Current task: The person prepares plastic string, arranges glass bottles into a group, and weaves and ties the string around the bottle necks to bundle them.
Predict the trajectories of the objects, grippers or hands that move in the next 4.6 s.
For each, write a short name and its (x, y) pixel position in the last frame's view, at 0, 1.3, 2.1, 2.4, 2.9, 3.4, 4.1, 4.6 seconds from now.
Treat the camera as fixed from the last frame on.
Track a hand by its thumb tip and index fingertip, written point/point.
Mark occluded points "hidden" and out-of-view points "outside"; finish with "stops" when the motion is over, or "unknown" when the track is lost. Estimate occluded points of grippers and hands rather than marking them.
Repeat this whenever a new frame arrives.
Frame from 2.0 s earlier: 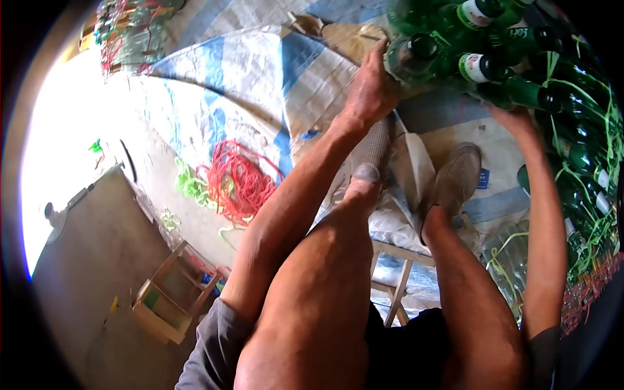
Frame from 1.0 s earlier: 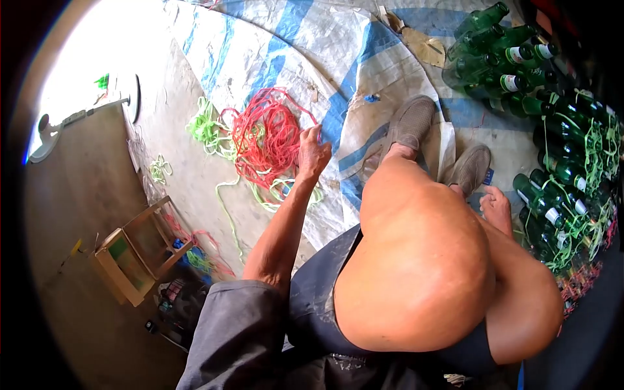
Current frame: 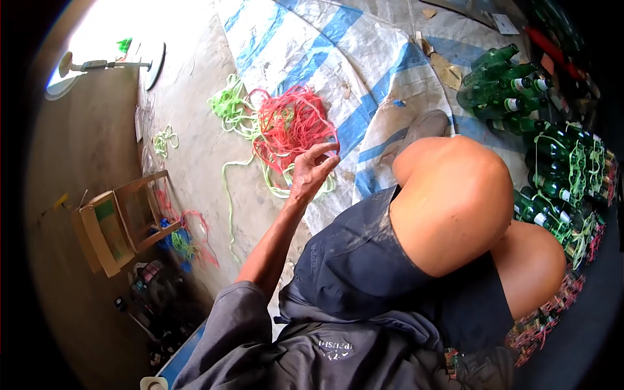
long light green plastic string: (228, 166) (228, 166) (228, 166) (228, 166) (228, 166) (246, 162) (241, 168) (226, 184)
left hand: (337, 159)/(336, 150) (239, 165)/(239, 157) (268, 201)/(262, 191) (261, 200)/(254, 189) (254, 178)/(251, 167) (253, 167)/(257, 158) (245, 181)/(241, 174) (223, 198)/(223, 194)
right hand: (439, 199)/(441, 191) (426, 195)/(426, 186) (432, 189)/(432, 181) (431, 190)/(432, 182) (435, 194)/(436, 188) (425, 181)/(425, 176) (432, 184)/(432, 181) (435, 192)/(434, 187)

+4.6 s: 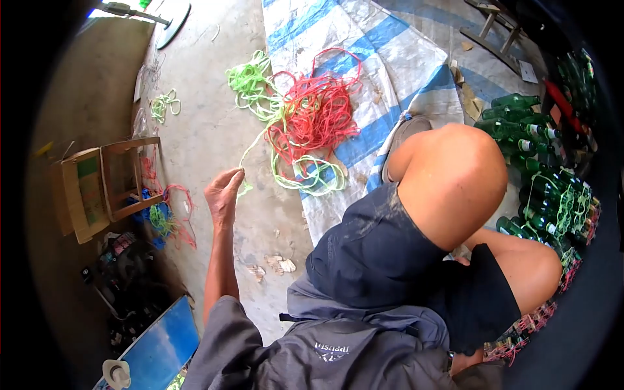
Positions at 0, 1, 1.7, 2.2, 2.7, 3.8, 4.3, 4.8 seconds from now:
long light green plastic string: (243, 161) (164, 224) outside outside outside outside (521, 371) (505, 382)
left hand: (240, 175)/(239, 170) (173, 330)/(161, 249) (172, 317)/(174, 288) (232, 206)/(238, 194) (246, 184)/(250, 187) (204, 202)/(213, 182) (223, 183)/(235, 171) (249, 168)/(254, 159)
right hand: (447, 208)/(445, 203) (542, 352)/(550, 335) outside outside (560, 383)/(553, 388) (561, 373)/(557, 373) unknown

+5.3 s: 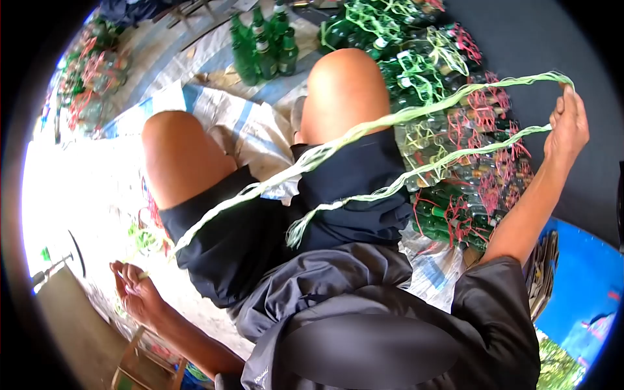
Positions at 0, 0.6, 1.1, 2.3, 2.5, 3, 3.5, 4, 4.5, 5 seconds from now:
long light green plastic string: (366, 129) (383, 130) (332, 146) (304, 172) (294, 175) (284, 227) (233, 274) (242, 260) (248, 258) (256, 256)
left hand: (116, 276)/(113, 265) (124, 262)/(122, 250) (126, 264)/(126, 250) (148, 286)/(142, 267) (156, 280)/(154, 264) (173, 274)/(173, 274) (174, 275)/(175, 271) (158, 281)/(158, 283) (160, 279)/(161, 282) (161, 274)/(162, 279)
right hand: (566, 86)/(561, 81) (512, 93)/(505, 87) (412, 126)/(418, 115) (183, 287)/(176, 277) (187, 293)/(176, 280) (207, 307)/(207, 301) (236, 281)/(239, 279) (305, 243)/(311, 245) (496, 156)/(486, 166) (553, 122)/(551, 132)

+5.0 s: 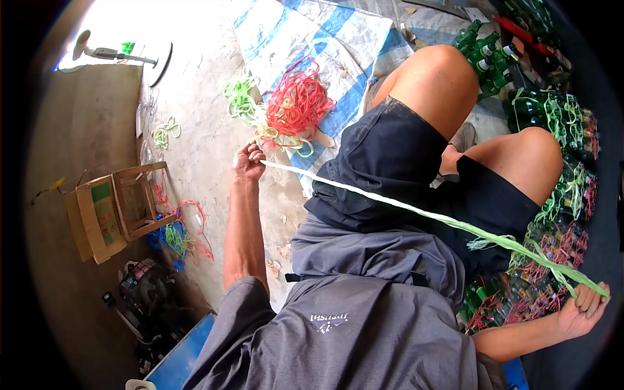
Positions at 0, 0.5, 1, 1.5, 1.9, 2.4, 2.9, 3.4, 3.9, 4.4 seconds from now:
long light green plastic string: (419, 212) (403, 205) (399, 207) (396, 207) (379, 209) (338, 221) (392, 212) (403, 203) (403, 211) (410, 210)
left hand: (251, 140)/(248, 144) (230, 135)/(233, 135) (202, 135)/(211, 130) (196, 136)/(203, 130) (212, 144)/(220, 139) (240, 145)/(244, 143) (263, 141)/(258, 149) (253, 140)/(253, 143) (231, 143)/(235, 142) (223, 149)/(226, 150)
right hand: (606, 293)/(602, 297) (585, 257)/(577, 260) (562, 239)/(556, 240) (536, 223)/(539, 202) (288, 230)/(292, 202) (360, 252)/(379, 251) (474, 265)/(476, 267) (515, 239)/(509, 253) (535, 250)/(526, 262) (600, 274)/(591, 274)

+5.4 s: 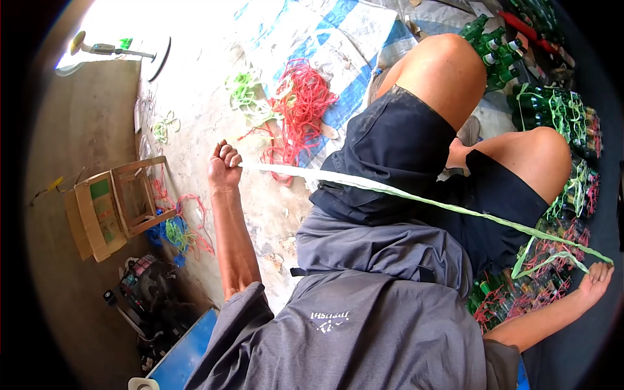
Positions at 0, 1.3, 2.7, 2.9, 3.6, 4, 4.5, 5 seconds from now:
long light green plastic string: (419, 199) (465, 217) (531, 191) (527, 182) (540, 233) (529, 231) (551, 206) (555, 194)
left hand: (218, 142)/(221, 143) (201, 90)/(212, 92) outside outside outside/(402, 2) outside (530, 47)/(530, 36) (535, 45)/(525, 43)
right hand: (615, 268)/(610, 266) (555, 230)/(552, 235) (544, 239)/(529, 251) (559, 246)/(546, 257) (567, 293)/(565, 288) (559, 308)/(553, 306) (566, 269)/(556, 272) (563, 247)/(554, 252)

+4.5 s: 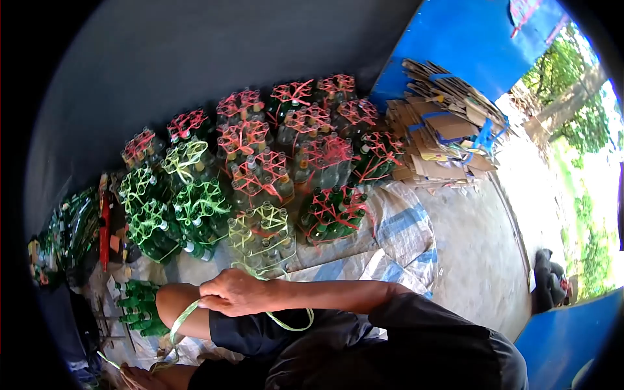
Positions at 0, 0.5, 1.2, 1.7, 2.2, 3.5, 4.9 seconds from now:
long light green plastic string: (190, 310) (181, 309) (176, 311) (177, 319) (217, 277) (210, 274) (199, 327)
left hand: (130, 366)/(124, 363) (126, 363)/(129, 362) (125, 356)/(124, 349) outside/(125, 385) (121, 378)/(115, 372) (123, 353)/(125, 351) unknown
right hand: (203, 304)/(216, 299) (197, 308)/(209, 304) (201, 315)/(211, 309) (205, 277)/(214, 279) (261, 256)/(280, 248) (270, 242)/(285, 231) (276, 262)/(281, 270)

